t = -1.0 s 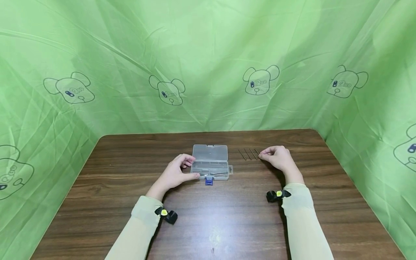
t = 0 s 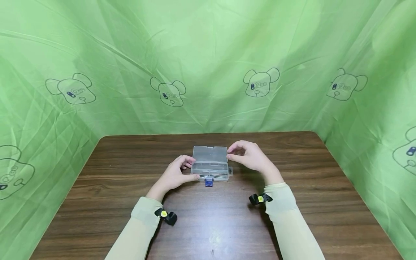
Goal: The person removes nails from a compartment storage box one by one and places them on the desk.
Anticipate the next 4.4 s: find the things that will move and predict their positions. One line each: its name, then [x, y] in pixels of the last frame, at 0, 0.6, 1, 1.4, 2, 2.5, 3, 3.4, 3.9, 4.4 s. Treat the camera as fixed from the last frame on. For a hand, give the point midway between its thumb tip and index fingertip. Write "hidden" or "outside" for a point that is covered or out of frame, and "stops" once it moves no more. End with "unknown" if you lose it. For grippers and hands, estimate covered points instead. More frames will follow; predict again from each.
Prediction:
thin metal nail: hidden hidden hidden hidden hidden hidden [211, 168] [211, 166] [212, 162] [220, 156]
right hand: [227, 155] [210, 163] [210, 168] [210, 169] [210, 169] [210, 169] [211, 169] [212, 169] [213, 165] [221, 156]

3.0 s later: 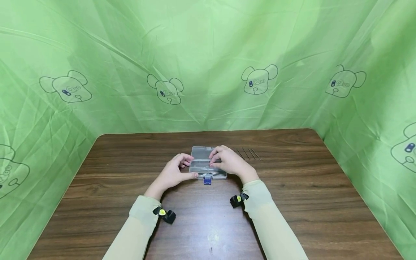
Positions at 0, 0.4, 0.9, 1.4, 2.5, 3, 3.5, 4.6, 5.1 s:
thin metal nail: [209, 166] [209, 164] [210, 160] [219, 154] [262, 144] [261, 153] stops
right hand: [209, 168] [210, 167] [211, 163] [220, 155] [263, 146] [262, 154] [263, 155] [263, 148] [250, 148]

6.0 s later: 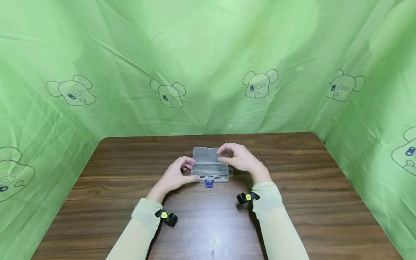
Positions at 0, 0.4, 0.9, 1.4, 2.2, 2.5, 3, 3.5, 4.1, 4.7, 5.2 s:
thin metal nail: hidden hidden hidden hidden hidden hidden hidden [206, 168] [208, 164] [218, 155] [253, 144]
right hand: [217, 158] [213, 162] [207, 167] [208, 170] [209, 169] [206, 170] [204, 169] [205, 169] [209, 166] [221, 156] [258, 147]

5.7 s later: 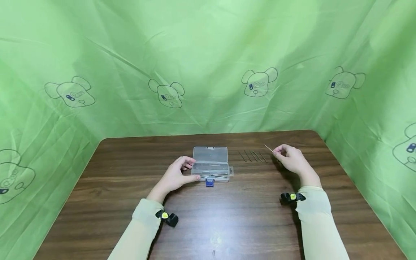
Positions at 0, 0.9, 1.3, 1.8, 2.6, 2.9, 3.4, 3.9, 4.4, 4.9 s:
right hand: [274, 153] [271, 160] [271, 160] [267, 150] [219, 162] [212, 166] [211, 170] stops

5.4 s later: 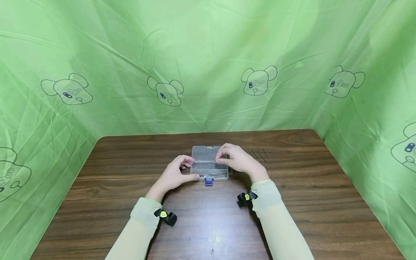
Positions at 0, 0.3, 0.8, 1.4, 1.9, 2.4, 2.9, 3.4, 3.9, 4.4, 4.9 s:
thin metal nail: [214, 160] [221, 154] [240, 140] [267, 142] [271, 149] [272, 153] stops
right hand: [216, 163] [223, 156] [243, 145] [269, 148] [275, 154] [276, 155] [275, 158] [275, 157] [275, 155] [269, 148] [246, 150]

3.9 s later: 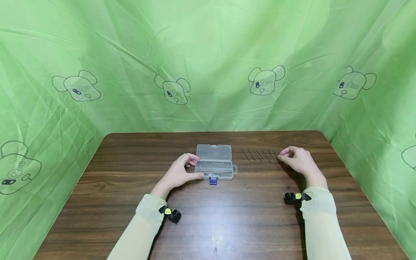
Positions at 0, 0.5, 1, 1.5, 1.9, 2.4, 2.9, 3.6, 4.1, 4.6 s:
thin metal nail: hidden hidden hidden hidden hidden hidden hidden hidden [202, 169] [205, 160]
right hand: [281, 156] [275, 148] [251, 149] [214, 158] [204, 171] [201, 172] [201, 172] [201, 172] [201, 170] [204, 163]

